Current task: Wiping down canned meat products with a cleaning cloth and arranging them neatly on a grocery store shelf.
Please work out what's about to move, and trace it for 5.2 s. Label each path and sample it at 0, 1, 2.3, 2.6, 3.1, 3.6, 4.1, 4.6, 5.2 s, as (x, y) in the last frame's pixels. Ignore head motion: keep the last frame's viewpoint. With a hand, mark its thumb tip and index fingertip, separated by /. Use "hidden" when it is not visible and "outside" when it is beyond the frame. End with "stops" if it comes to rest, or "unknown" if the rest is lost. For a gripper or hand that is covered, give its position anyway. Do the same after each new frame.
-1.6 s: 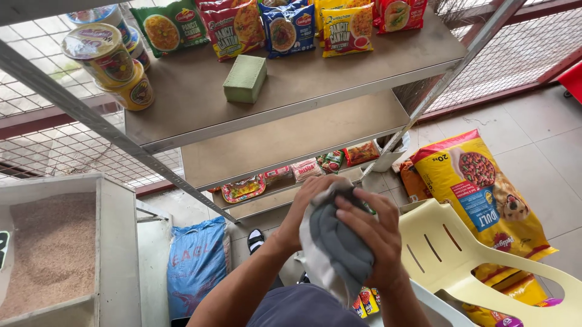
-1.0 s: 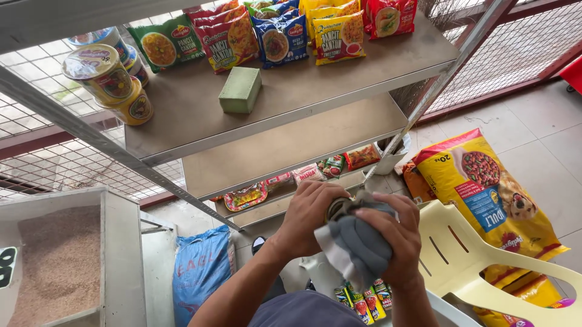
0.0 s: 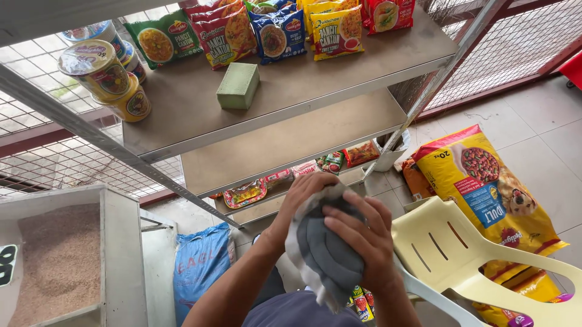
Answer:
gray and white cleaning cloth: (327, 247) (342, 227) (331, 230) (342, 224) (347, 224) (339, 229) (329, 248) (339, 244) (331, 226)
yellow and brown Star beef loaf can: hidden (343, 190) (339, 188) (337, 190) (340, 193) (340, 197) stops
left hand: (334, 216)/(336, 181) (342, 216)/(341, 183) (340, 205)/(340, 177) (345, 212)/(343, 179) (350, 216)/(347, 182) (348, 219)/(348, 184) (345, 210)/(346, 189) (343, 215)/(341, 187) (342, 207)/(342, 180)
right hand: (335, 236)/(339, 212) (337, 220)/(354, 195) (327, 219)/(340, 197) (335, 218)/(349, 196) (343, 215)/(357, 194) (337, 218)/(352, 198) (330, 232)/(341, 210) (335, 234)/(343, 213) (326, 230)/(338, 209)

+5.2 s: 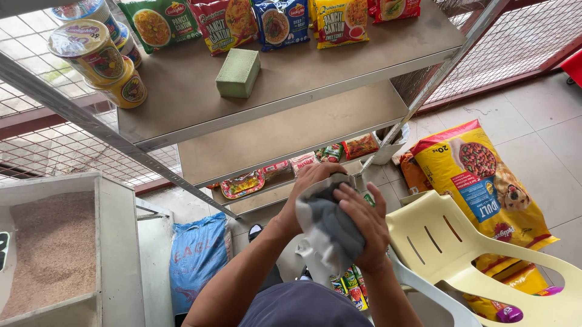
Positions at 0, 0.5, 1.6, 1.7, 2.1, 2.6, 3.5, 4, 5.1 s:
gray and white cleaning cloth: (331, 223) (374, 207) (386, 227) (378, 214) (354, 205) (398, 250) (344, 209) (378, 214) (451, 258)
yellow and brown Star beef loaf can: (339, 194) (341, 193) (352, 190) (352, 188) (354, 181) (356, 173) (372, 189) hidden (408, 179)
left hand: (342, 203)/(343, 175) (352, 211)/(350, 176) (358, 213)/(363, 177) (364, 214)/(371, 178) (367, 213)/(384, 184) (360, 152)/(375, 165) (382, 173)/(391, 201) (396, 174)/(413, 204) (410, 153)/(421, 171)
right hand: (326, 227)/(339, 205) (361, 211)/(393, 191) (372, 236)/(388, 208) (374, 230)/(402, 198) (351, 217)/(379, 192) (390, 254)/(416, 255) (331, 212)/(365, 209) (362, 216)/(398, 214) (436, 260)/(462, 253)

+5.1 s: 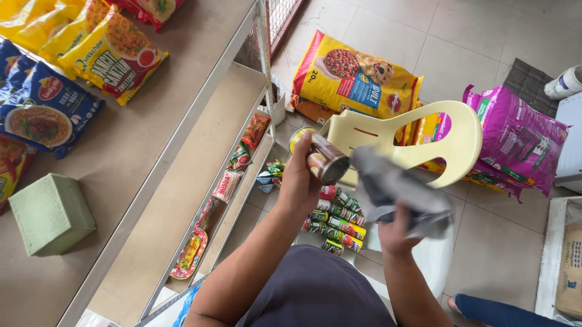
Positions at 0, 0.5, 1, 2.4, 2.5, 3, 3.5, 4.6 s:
gray and white cleaning cloth: (400, 193) (371, 182) (376, 190) (351, 220) (364, 212) (382, 194) (384, 218) (403, 203)
yellow and brown Star beef loaf can: (321, 156) (336, 177) (322, 172) (364, 154) (372, 154) (373, 147) (354, 159) (362, 191)
left hand: (303, 135)/(323, 140) (329, 155)/(337, 151) (304, 140)/(328, 150) (348, 148)/(373, 155) (350, 151)/(376, 162) (351, 140)/(380, 151) (338, 135)/(367, 146) (342, 154)/(378, 163)
right hand: (394, 205)/(403, 180) (358, 184)/(354, 145) (375, 194)/(367, 175) (355, 226)/(356, 208) (363, 222)/(369, 202) (382, 215)/(387, 183) (402, 236)/(387, 206) (429, 217)/(414, 171)

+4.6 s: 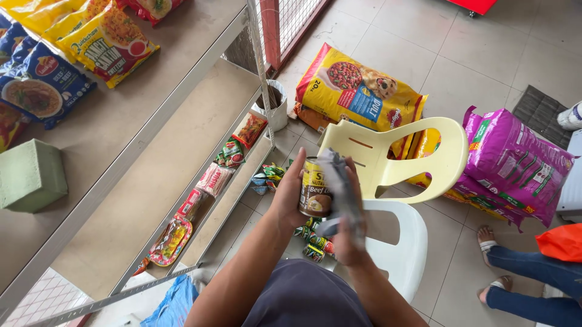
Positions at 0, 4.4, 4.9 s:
yellow and brown Star beef loaf can: (316, 188) outside outside
left hand: (300, 150)/(334, 161) outside outside

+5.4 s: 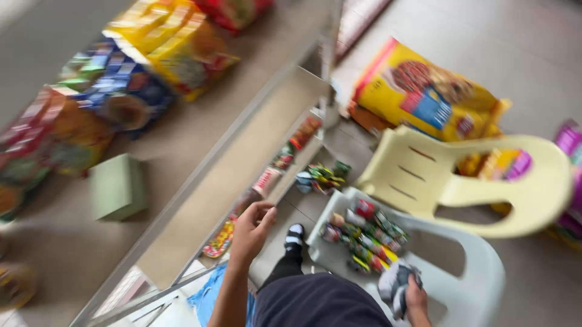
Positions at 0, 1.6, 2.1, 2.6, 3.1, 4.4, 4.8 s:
gray and white cleaning cloth: (398, 285) hidden hidden hidden outside outside outside
small pink and yellow can: (336, 221) (312, 261) (325, 254) (279, 316) outside outside outside
left hand: (274, 212)/(273, 207) (316, 262)/(308, 254) (333, 258)/(319, 247) (267, 311)/(289, 284) outside outside outside

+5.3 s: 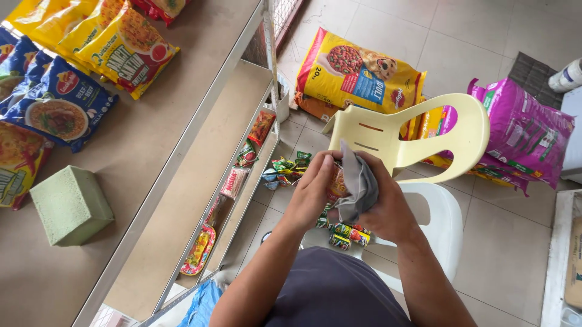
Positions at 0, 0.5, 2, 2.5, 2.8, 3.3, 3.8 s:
gray and white cleaning cloth: (357, 184) (349, 168) (355, 152) (354, 150) (359, 148) (354, 151) (334, 169)
small pink and yellow can: (336, 182) (332, 168) (326, 171) (320, 168) (324, 168) (318, 172) (318, 162)
left hand: (331, 160)/(346, 154) (319, 146)/(339, 148) (324, 150)/(333, 141) (314, 147)/(328, 137) (316, 149)/(329, 137) (312, 148)/(319, 130) (311, 149)/(317, 129)
right hand: (341, 207)/(357, 156) (330, 192)/(352, 138) (339, 167)/(349, 140) (338, 167)/(351, 141) (340, 162)/(351, 143) (333, 167)/(343, 146) (321, 185)/(329, 147)

